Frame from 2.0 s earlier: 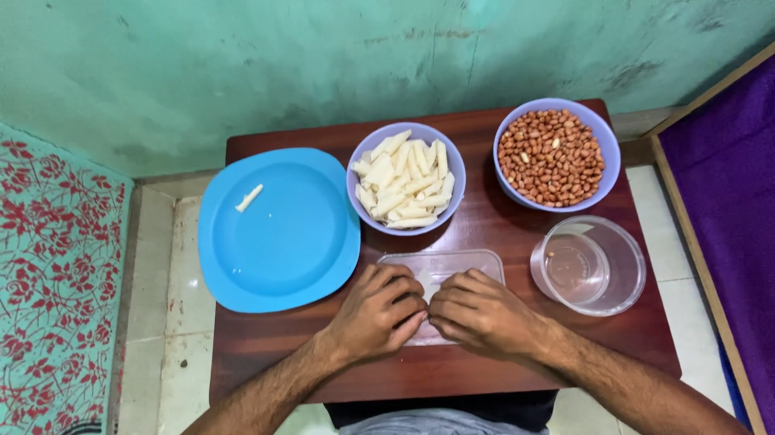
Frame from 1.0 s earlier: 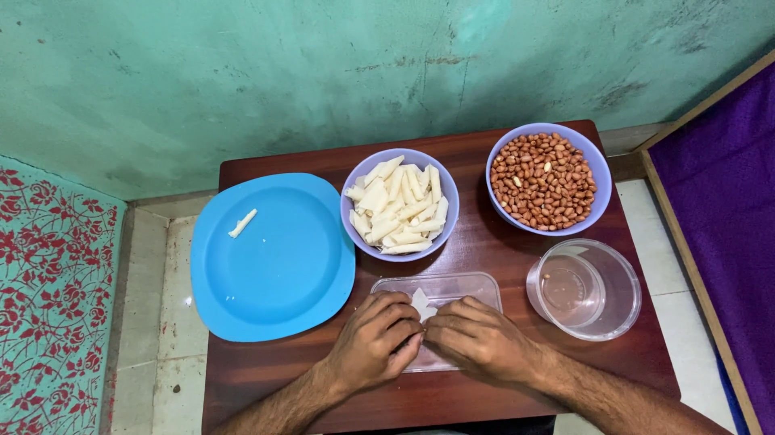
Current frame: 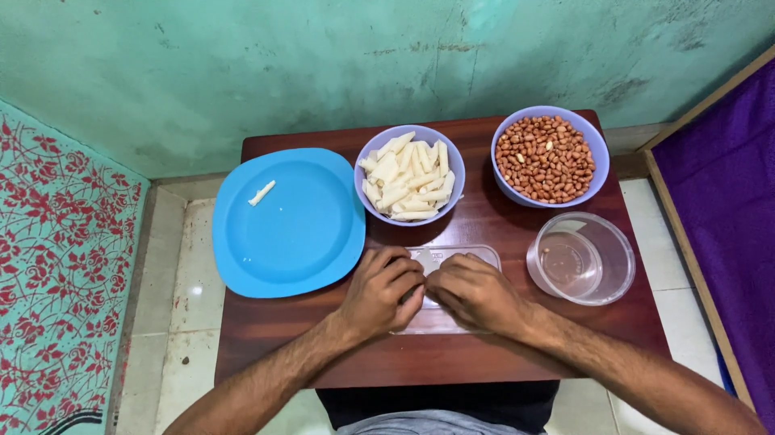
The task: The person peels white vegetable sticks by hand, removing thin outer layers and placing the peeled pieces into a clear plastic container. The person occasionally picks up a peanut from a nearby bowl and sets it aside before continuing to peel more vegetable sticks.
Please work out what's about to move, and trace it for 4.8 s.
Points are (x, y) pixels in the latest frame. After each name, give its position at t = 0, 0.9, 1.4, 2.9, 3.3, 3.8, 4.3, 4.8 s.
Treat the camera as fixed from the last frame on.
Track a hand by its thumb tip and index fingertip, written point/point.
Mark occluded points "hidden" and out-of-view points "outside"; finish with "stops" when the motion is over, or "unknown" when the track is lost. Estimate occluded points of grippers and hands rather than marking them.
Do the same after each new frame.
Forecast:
left hand: (425, 284)/(422, 282) (425, 279)/(418, 281) (425, 284)/(421, 283) (424, 292)/(415, 292) stops
right hand: (432, 285)/(430, 289) (430, 284)/(426, 283) (432, 284)/(425, 270) (429, 291)/(432, 288) stops

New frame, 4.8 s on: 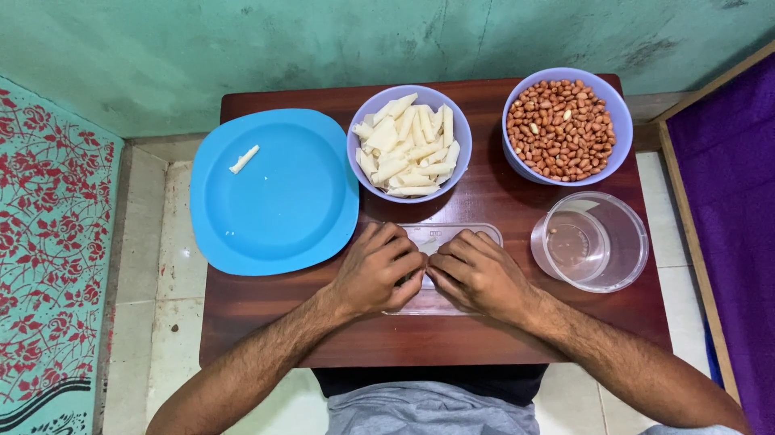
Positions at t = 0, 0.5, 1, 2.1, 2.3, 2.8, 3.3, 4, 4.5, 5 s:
thin white piece rolled into a stick: (429, 251) (428, 255) (426, 260) (422, 269) stops

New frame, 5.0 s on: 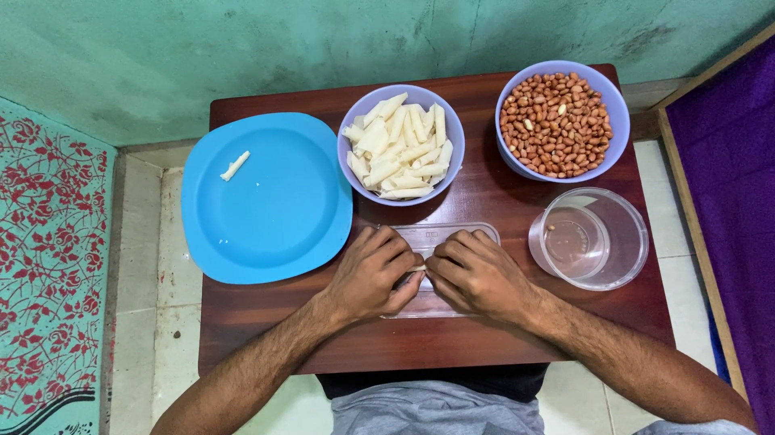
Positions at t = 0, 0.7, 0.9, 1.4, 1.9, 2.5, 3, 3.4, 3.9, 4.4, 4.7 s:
thin white piece rolled into a stick: (421, 266) (424, 266) (425, 267) (425, 264) (425, 266) (425, 266) (425, 265) (427, 263) (426, 267) (431, 269) (414, 251)
left hand: (424, 270)/(411, 269) (424, 269)/(412, 269) (425, 270)/(412, 272) (424, 269)/(412, 268) (426, 275)/(409, 273) (424, 271)/(410, 273) (425, 270)/(413, 271) (426, 269)/(416, 270) (428, 272)/(419, 268) (429, 273)/(430, 269) (418, 256)/(416, 249)
right hand: (429, 271)/(431, 267) (429, 271)/(436, 269) (430, 272)/(439, 272) (429, 271)/(442, 272) (430, 274)/(433, 270) (429, 273)/(439, 273) (430, 270)/(436, 270) (431, 269)/(436, 267) (430, 270)/(434, 264) (437, 268)/(432, 274) (428, 266)/(420, 241)

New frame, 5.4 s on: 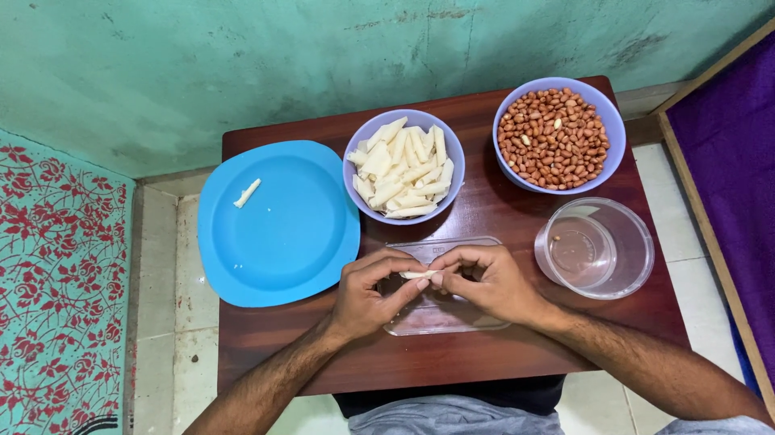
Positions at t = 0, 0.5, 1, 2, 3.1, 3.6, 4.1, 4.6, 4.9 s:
thin white piece rolled into a stick: (420, 275) (438, 274) (508, 268) (453, 260) (430, 260) (426, 261) (428, 268) (432, 271) (432, 274)
left hand: (427, 280)/(426, 269) (450, 284)/(442, 259) (513, 280)/(506, 240) (461, 276)/(443, 234) (434, 271)/(417, 236) (434, 268)/(415, 242) (434, 274)/(419, 245) (432, 272)/(418, 250) (432, 276)/(421, 252)
right hand: (437, 280)/(429, 270) (449, 284)/(442, 278) (532, 298)/(572, 245) (495, 301)/(496, 306) (435, 280)/(438, 242) (435, 273)/(429, 264) (437, 274)/(432, 269) (433, 277)/(430, 271) (433, 279)/(429, 272)

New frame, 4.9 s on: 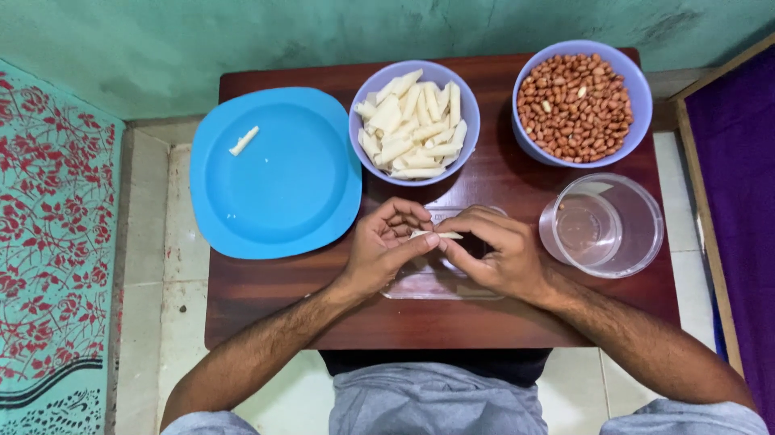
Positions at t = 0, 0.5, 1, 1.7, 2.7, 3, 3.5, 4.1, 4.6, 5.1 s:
thin white piece rolled into a stick: (437, 234) (437, 239) (437, 240) (439, 239) (440, 237) (438, 235) (443, 235) (441, 236) (447, 241) (435, 250)
left hand: (436, 237)/(426, 213) (436, 246)/(426, 219) (436, 245)/(426, 220) (436, 243)/(427, 219) (437, 239)/(424, 224) (439, 243)/(429, 219) (438, 240)/(428, 224) (438, 243)/(427, 227) (443, 244)/(444, 242) (436, 251)/(434, 250)
right hand: (438, 238)/(435, 231) (437, 242)/(434, 237) (436, 246)/(433, 238) (437, 244)/(435, 233) (440, 246)/(443, 233) (443, 241)/(443, 231) (444, 241)/(443, 224) (446, 242)/(442, 230) (453, 245)/(450, 233) (439, 255)/(438, 242)

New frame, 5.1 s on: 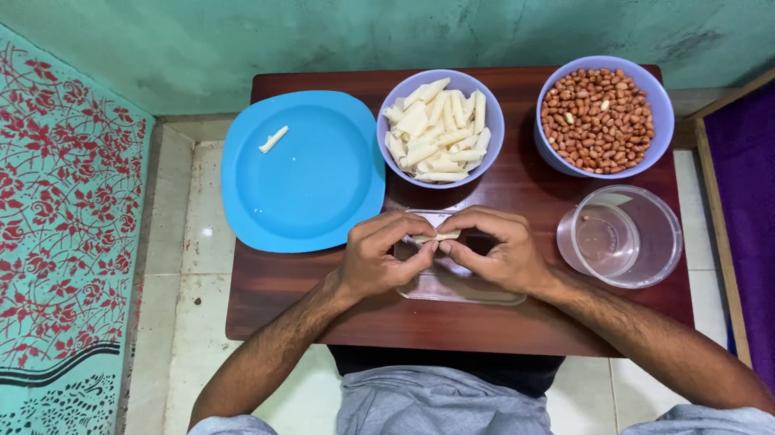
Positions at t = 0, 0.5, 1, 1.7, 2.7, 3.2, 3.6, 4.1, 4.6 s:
thin white piece rolled into a stick: (436, 238) (437, 230) (446, 217) (428, 226) (439, 225) (430, 226) (362, 225) (304, 178) (306, 161)
left hand: (437, 238)/(435, 238) (435, 234)/(435, 226) (442, 230)/(438, 221) (440, 233)/(428, 224) (437, 233)/(430, 236) (427, 230)/(425, 229) (362, 229)/(362, 223) (308, 183)/(301, 181) (299, 170)/(296, 171)
right hand: (440, 243)/(439, 230) (442, 233)/(439, 224) (447, 228)/(450, 189) (444, 216)/(439, 210) (440, 226)/(437, 218) (433, 229)/(431, 221) (371, 227)/(363, 218) (318, 171)/(313, 171) (315, 157)/(307, 153)

